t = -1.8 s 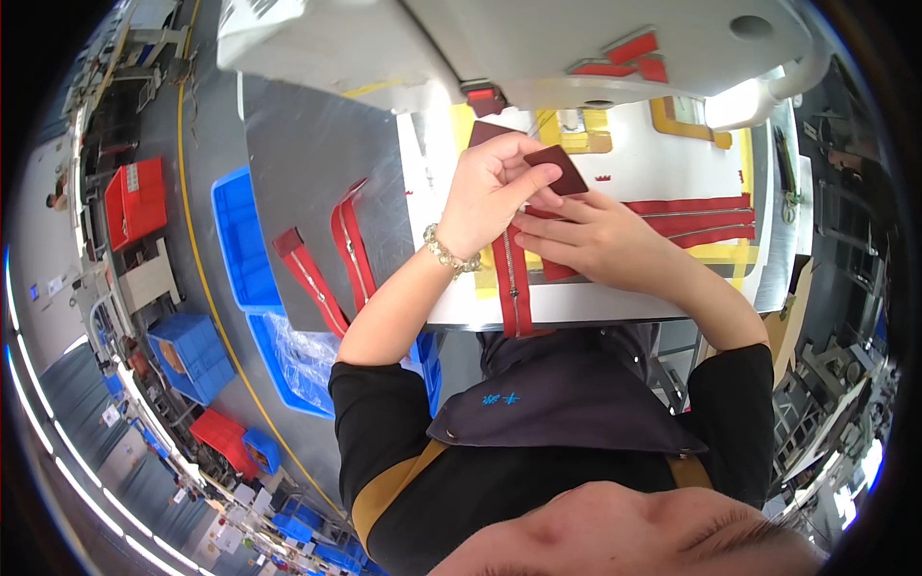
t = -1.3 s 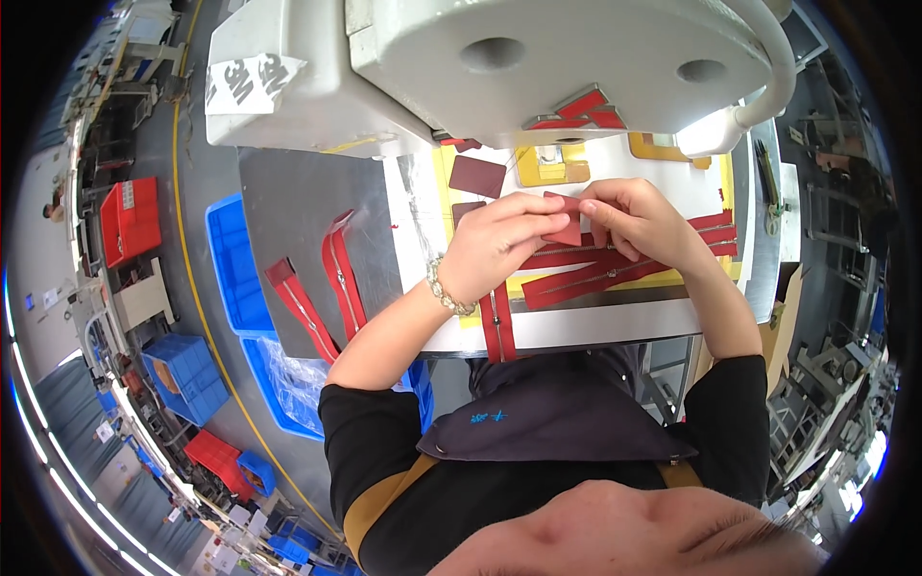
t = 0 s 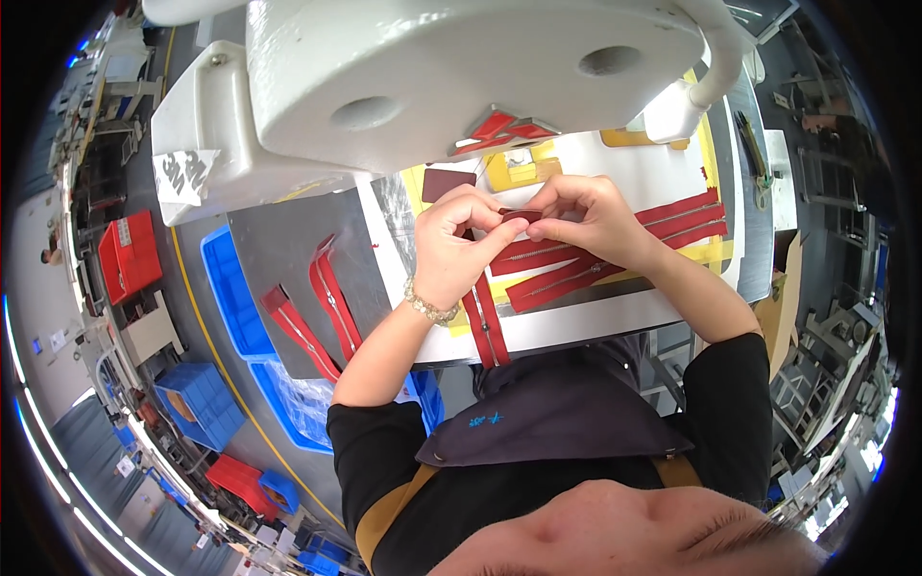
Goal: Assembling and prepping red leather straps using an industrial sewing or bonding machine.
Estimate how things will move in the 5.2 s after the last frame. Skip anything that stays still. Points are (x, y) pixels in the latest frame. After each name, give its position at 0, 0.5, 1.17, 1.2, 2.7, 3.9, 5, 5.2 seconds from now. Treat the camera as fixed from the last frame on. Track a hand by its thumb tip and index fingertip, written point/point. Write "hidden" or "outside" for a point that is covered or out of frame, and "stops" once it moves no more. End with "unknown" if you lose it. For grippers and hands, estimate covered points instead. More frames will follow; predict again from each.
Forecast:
dark red leather patch: (520, 220) (518, 214) (522, 213) (522, 212) (528, 204) (518, 158) (525, 156) (518, 159)
left hand: (519, 226)/(497, 232) (515, 225)/(493, 232) (513, 226)/(496, 230) (514, 226)/(496, 230) (526, 211)/(497, 224) (508, 203)/(498, 165) (506, 192)/(508, 161) (497, 196)/(498, 164)
right hand: (534, 231)/(531, 217) (532, 228)/(530, 214) (535, 219)/(533, 217) (536, 219)/(534, 218) (543, 206)/(540, 205) (520, 153)/(535, 171) (570, 151)/(554, 141) (581, 158)/(544, 149)

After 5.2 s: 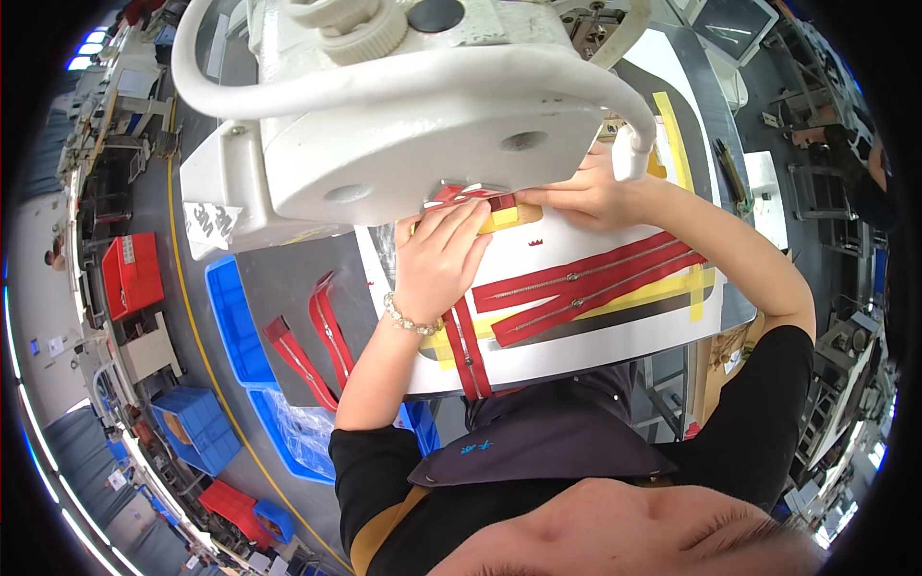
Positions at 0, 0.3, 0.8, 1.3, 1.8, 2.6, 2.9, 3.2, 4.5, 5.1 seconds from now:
red zipper with leather end tab: (461, 337) (461, 337) (461, 337) (461, 337) (460, 331) (461, 317) stops
left hand: (485, 237)/(485, 207) (475, 238)/(475, 217) (459, 239)/(459, 220) (413, 244)/(406, 232) (451, 292)/(430, 274) (433, 251)/(429, 276) (425, 246)/(431, 277) (422, 246)/(434, 272) (432, 252)/(424, 268) (426, 245)/(420, 258)
right hand: (564, 198)/(528, 192) (568, 203)/(523, 195) (564, 211)/(527, 209) (551, 214)/(525, 205) (536, 231)/(528, 218) (471, 289)/(473, 294) (473, 289)/(473, 293) (475, 287)/(474, 292) (470, 312)/(477, 312) (481, 343)/(476, 315)

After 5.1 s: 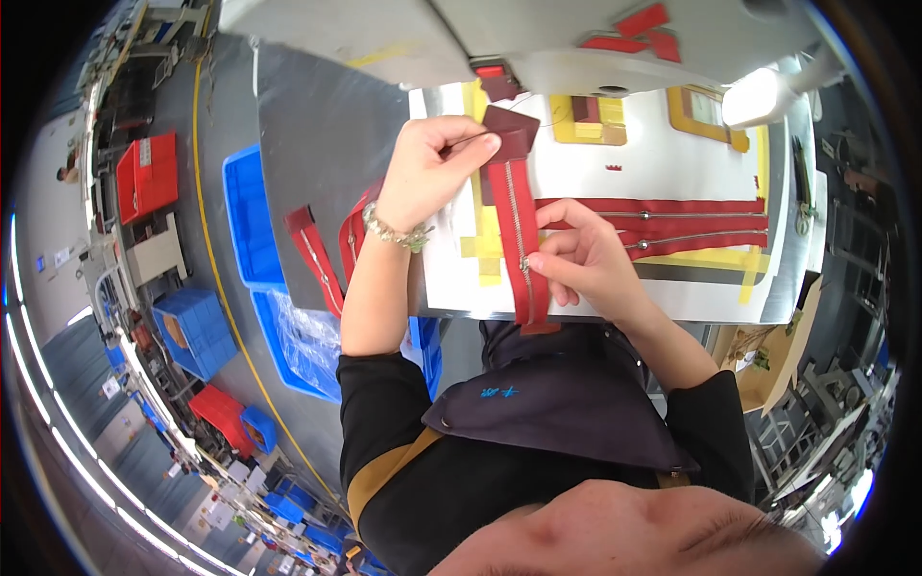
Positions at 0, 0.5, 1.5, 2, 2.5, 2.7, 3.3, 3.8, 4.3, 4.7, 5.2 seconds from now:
red zipper with leather end tab: (517, 230) (483, 235) stops
plain red zipper: hidden hidden hidden (754, 263) (807, 303) (819, 283) (689, 144) (671, 134) (661, 121) (661, 117) (726, 127)
left hand: (492, 142)/(481, 156) (405, 143)/(403, 131) (514, 215)/(531, 177) (543, 231)/(565, 193) (571, 239)/(595, 204) (667, 241)/(668, 195) (636, 146)/(642, 134) (625, 209)/(648, 174) (627, 222)/(642, 147) (627, 223)/(636, 140) (623, 229)/(647, 197)
right hand: (534, 263)/(533, 231) (639, 359)/(618, 317) (754, 283)/(756, 276) (745, 278)/(746, 274) (821, 323)/(827, 326) (832, 313)/(838, 315) (755, 150)/(753, 120) (752, 141)/(721, 101) (735, 151)/(714, 122) (732, 138)/(711, 114) (629, 84)/(631, 48)

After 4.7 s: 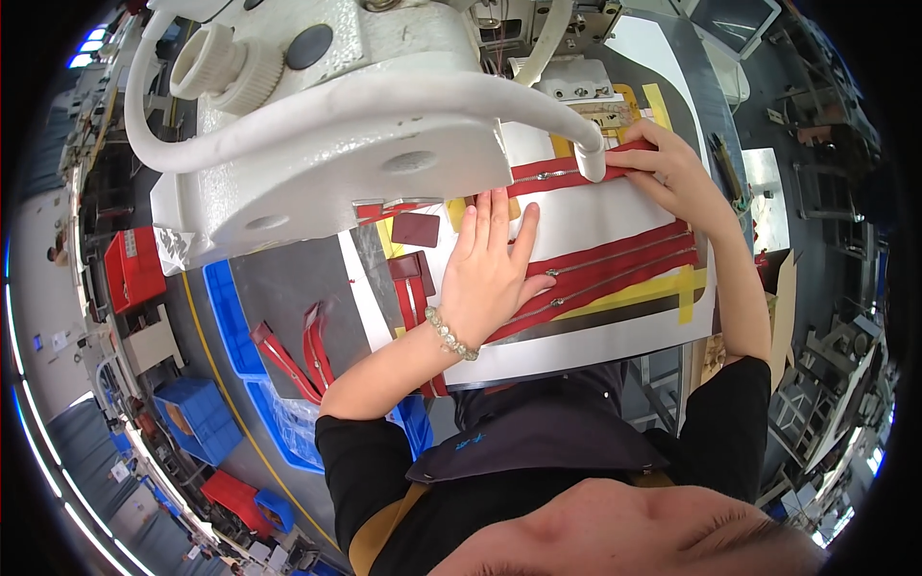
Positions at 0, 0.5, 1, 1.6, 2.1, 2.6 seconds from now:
plain red zipper: (556, 174) (617, 164) (684, 175) hidden hidden (681, 172)
left hand: (546, 283)/(534, 206) (537, 293)/(549, 261) (526, 281)/(528, 239) (528, 277)/(523, 237) (530, 274)/(525, 238) (522, 277)/(527, 245)
right hand: (633, 169)/(605, 153) (514, 156)/(508, 119) (567, 198)/(537, 183) (581, 197)/(545, 175) (584, 201)/(556, 179) (571, 203)/(528, 189)

